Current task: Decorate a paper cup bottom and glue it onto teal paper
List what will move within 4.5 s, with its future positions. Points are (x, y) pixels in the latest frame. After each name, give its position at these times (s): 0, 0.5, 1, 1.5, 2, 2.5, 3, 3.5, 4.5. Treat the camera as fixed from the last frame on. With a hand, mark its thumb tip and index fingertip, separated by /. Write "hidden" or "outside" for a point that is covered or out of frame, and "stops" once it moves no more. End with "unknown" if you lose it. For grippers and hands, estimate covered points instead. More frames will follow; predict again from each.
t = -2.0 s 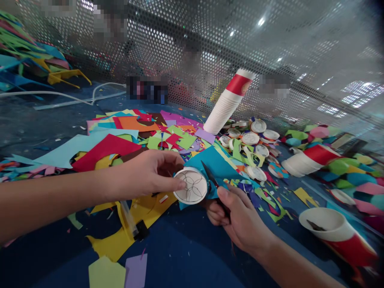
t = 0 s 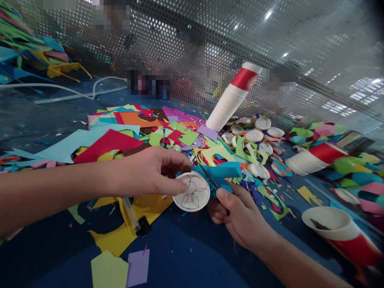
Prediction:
white paper cup bottom with flower drawing: (192, 192) (190, 190) (189, 192) (188, 179) (188, 179) (188, 180) (185, 183) (189, 181) (190, 188)
teal paper sheet: (220, 173) (220, 172) (219, 172) (212, 167) (209, 169) (210, 170) (207, 164) (205, 159) (214, 174)
dark scissors: (217, 190) (217, 190) (215, 190) (216, 185) (214, 191) (210, 188) (208, 184) (210, 181) (209, 184)
left hand: (189, 190)/(190, 182) (192, 187)/(195, 165) (191, 190)/(196, 157) (191, 175)/(187, 159) (189, 171)/(195, 162) (191, 174)/(190, 165) (189, 169)/(185, 170) (194, 168)/(188, 169) (194, 168)/(186, 171)
right hand: (214, 186)/(222, 204) (214, 187)/(223, 204) (211, 185)/(223, 207) (213, 183)/(223, 203) (213, 177)/(206, 200) (210, 181)/(209, 201) (200, 190)/(203, 194) (195, 185)/(199, 186) (191, 194)/(196, 188)

